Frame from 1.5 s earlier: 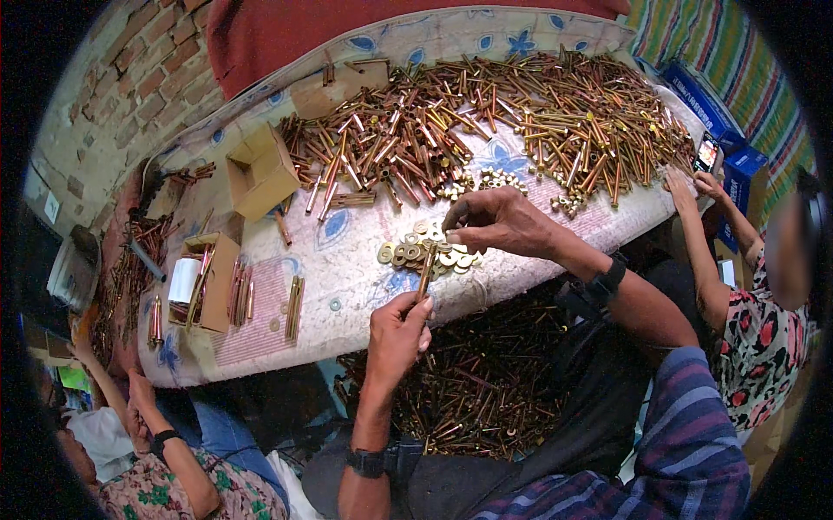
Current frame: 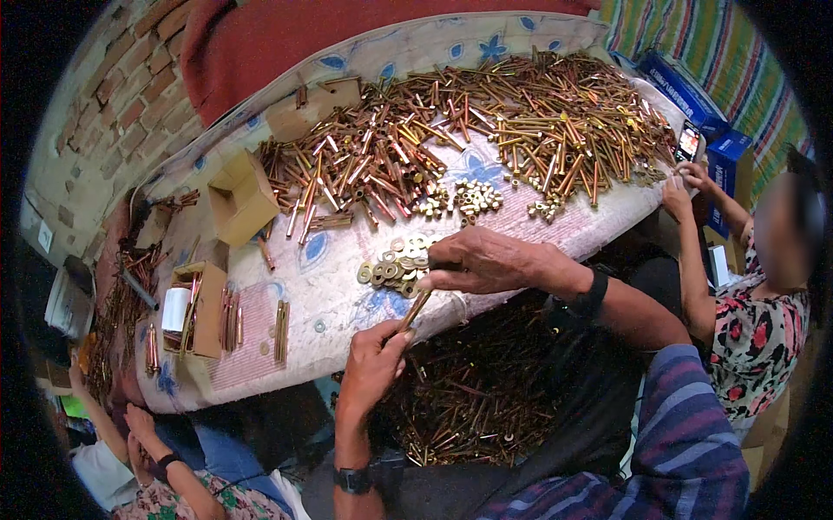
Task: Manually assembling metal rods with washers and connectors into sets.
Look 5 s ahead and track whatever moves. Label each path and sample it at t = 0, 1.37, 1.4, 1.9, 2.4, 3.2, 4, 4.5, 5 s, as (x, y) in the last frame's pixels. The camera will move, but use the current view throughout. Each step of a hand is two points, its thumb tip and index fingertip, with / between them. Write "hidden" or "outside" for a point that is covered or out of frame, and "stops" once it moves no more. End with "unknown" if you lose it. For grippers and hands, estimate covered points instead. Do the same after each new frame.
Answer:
brass bolt with sleeve and washer: (415, 311) (422, 312) (422, 312) (469, 352) hidden hidden hidden hidden hidden
brass threaded rod: hidden hidden hidden hidden hidden hidden (393, 301) (433, 295) (431, 289)
left hand: (410, 334)/(413, 339) (417, 331)/(416, 332) (417, 332)/(416, 332) (436, 344)/(428, 340) (422, 334)/(416, 332) (423, 333)/(421, 331) (415, 326)/(425, 328) (442, 312)/(443, 317) (441, 308)/(440, 318)
right hand: (431, 287)/(452, 270) (430, 289)/(456, 295) (430, 285)/(458, 294) (457, 320)/(493, 320) (517, 162)/(521, 159) (501, 173)/(514, 181) (425, 269)/(423, 258) (461, 227)/(462, 217) (463, 225)/(474, 219)

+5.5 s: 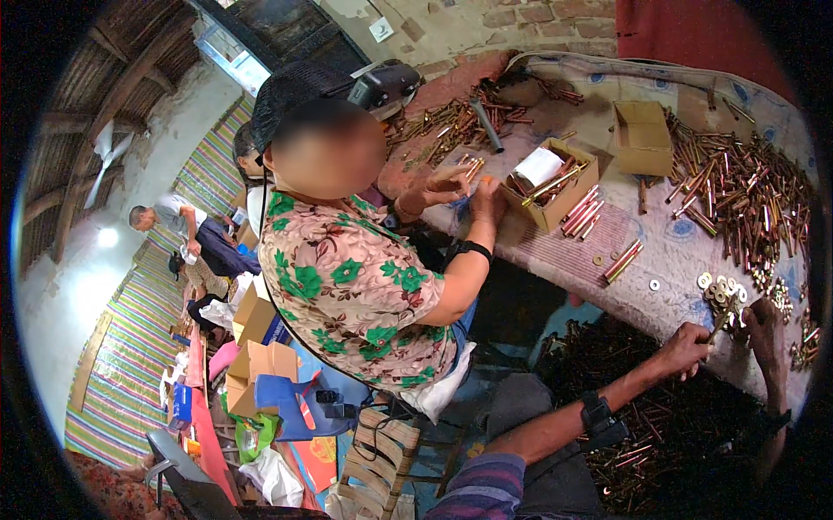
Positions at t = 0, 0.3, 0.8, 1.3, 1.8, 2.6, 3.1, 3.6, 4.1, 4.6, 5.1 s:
brass threaded rod: (717, 329) (713, 329) (715, 328) (718, 331) (723, 334) (701, 317) (697, 309) (686, 305) (689, 310) (708, 316) (726, 322)
left hand: (712, 346)/(704, 354) (709, 346)/(702, 353) (709, 347)/(700, 352) (707, 351)/(702, 354) (707, 356)/(705, 351) (692, 338)/(688, 343) (689, 319)/(682, 328) (680, 298)/(674, 315) (684, 306)/(677, 324) (698, 310)/(692, 335) (716, 310)/(706, 341)
right hand: (751, 311)/(755, 317) (748, 313)/(748, 317) (751, 309)/(750, 306) (748, 311)/(747, 308) (749, 318)/(747, 316) (731, 307)/(728, 309) (728, 303)/(724, 303) (725, 305)/(719, 306) (718, 305)/(712, 301) (741, 302)/(731, 303) (753, 303)/(741, 300)

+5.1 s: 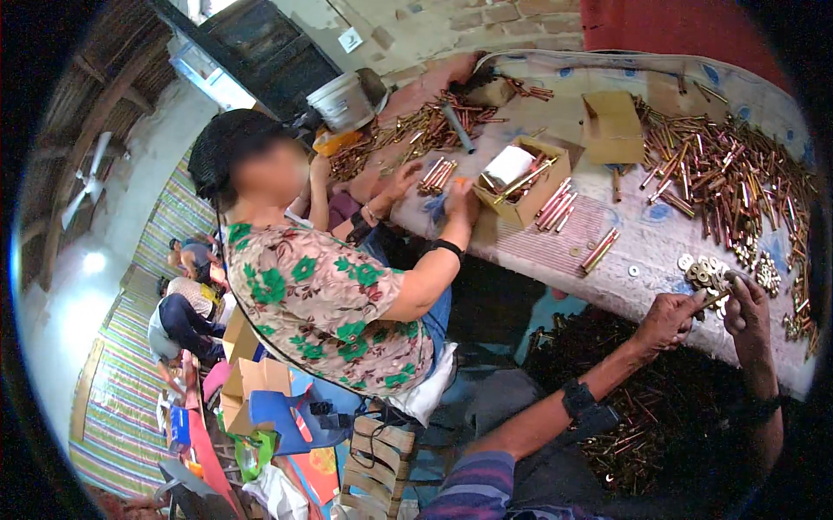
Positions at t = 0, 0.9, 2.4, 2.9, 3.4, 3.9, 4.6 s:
brass threaded rod: (712, 302) (715, 299) (710, 310) (711, 320) (698, 279) (582, 308) (550, 323)
left hand: (700, 291)/(692, 322) (702, 297)/(696, 328) (697, 321)/(700, 325) (704, 334)/(691, 347) (675, 304)/(661, 314) (575, 333)/(576, 338) (543, 347)/(540, 358)
right hand: (739, 280)/(726, 278) (723, 302)/(717, 303) (728, 291)/(721, 301) (731, 299)/(725, 309) (762, 295)/(753, 294) unknown

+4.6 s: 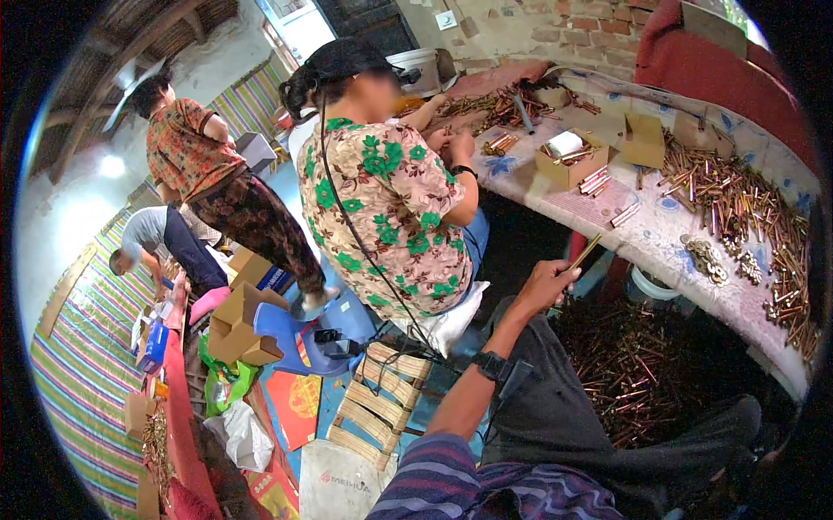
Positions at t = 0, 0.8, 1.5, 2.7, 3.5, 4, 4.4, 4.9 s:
brass threaded rod: (586, 252) (581, 256) (578, 256) (577, 256) (576, 251) stops
right hand: (735, 417)/(751, 372) (733, 428)/(748, 386) (719, 422)/(730, 383) (694, 445)/(699, 419) (704, 476)/(713, 464) unknown

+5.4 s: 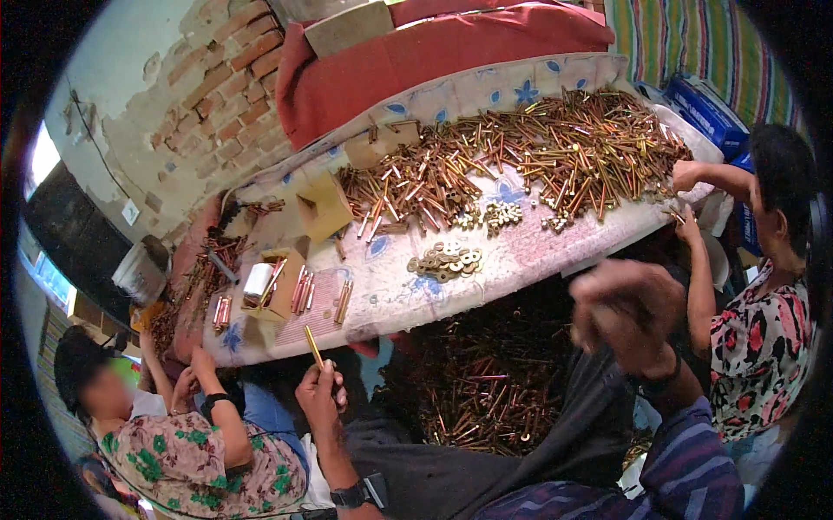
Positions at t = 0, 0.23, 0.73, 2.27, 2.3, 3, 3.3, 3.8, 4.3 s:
brass threaded rod: (315, 351) (325, 313) (374, 272) (398, 276) (398, 276) (426, 278) (441, 277) stops
copper-colored metal sleeve: hidden hidden hidden hidden hidden (425, 250) (424, 281) (438, 226) (437, 232)
left hand: (327, 363)/(334, 368) (336, 328)/(344, 337) (380, 289)/(386, 299) (408, 293)/(414, 302) (408, 293)/(414, 303) (431, 295)/(436, 305) (442, 297)/(447, 308) (443, 297)/(449, 305) (446, 299)/(451, 311)
right hand: (583, 305)/(575, 297) (503, 222)/(497, 216) (463, 238)/(462, 229) (469, 209)/(484, 215) (470, 210)/(485, 216) (444, 261)/(449, 266) (443, 289)/(440, 279) (449, 241)/(451, 246) (443, 247)/(443, 254)

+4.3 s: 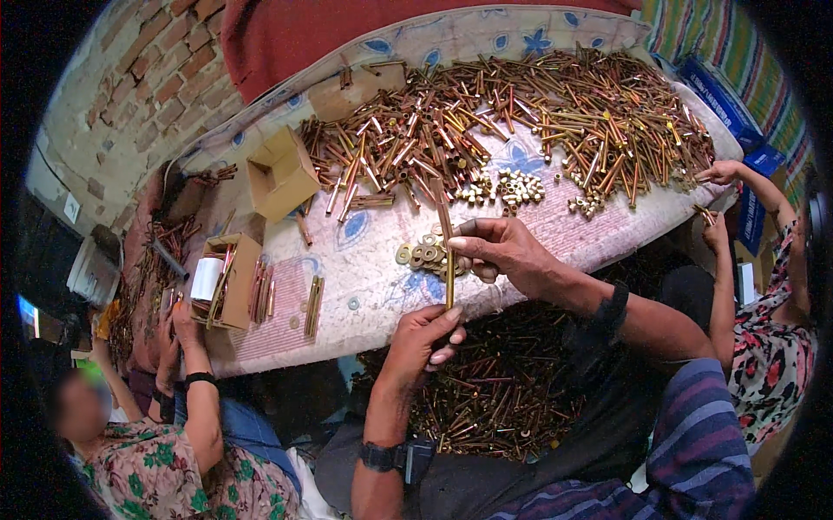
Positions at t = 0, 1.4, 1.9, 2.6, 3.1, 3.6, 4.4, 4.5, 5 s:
brass threaded rod: (450, 282) (448, 302) (450, 306) (456, 308) (461, 310) (458, 301) (456, 297) (456, 298) (450, 304)
copper-colored metal sleeve: (444, 218) (455, 280) (464, 264) (514, 219) (460, 282) (460, 288) (459, 285) (459, 287) (455, 298)
small brass cone nut: hidden hidden hidden hidden hidden hidden (474, 254) (473, 257) (476, 276)
left hand: (455, 310)/(460, 323) (459, 313)/(463, 316) (465, 305)/(457, 290) (447, 307)/(436, 292) (471, 316)/(478, 309) (466, 316)/(471, 322) (460, 316)/(465, 317) (458, 316)/(465, 316) (440, 323)/(449, 317)
right hand: (455, 243)/(450, 248) (463, 260)/(464, 268) (464, 243)/(468, 257) (516, 217)/(521, 227) (464, 296)/(467, 299) (511, 219)/(507, 209) (482, 259)/(476, 251) (484, 268)/(474, 254) (488, 285)/(476, 271)

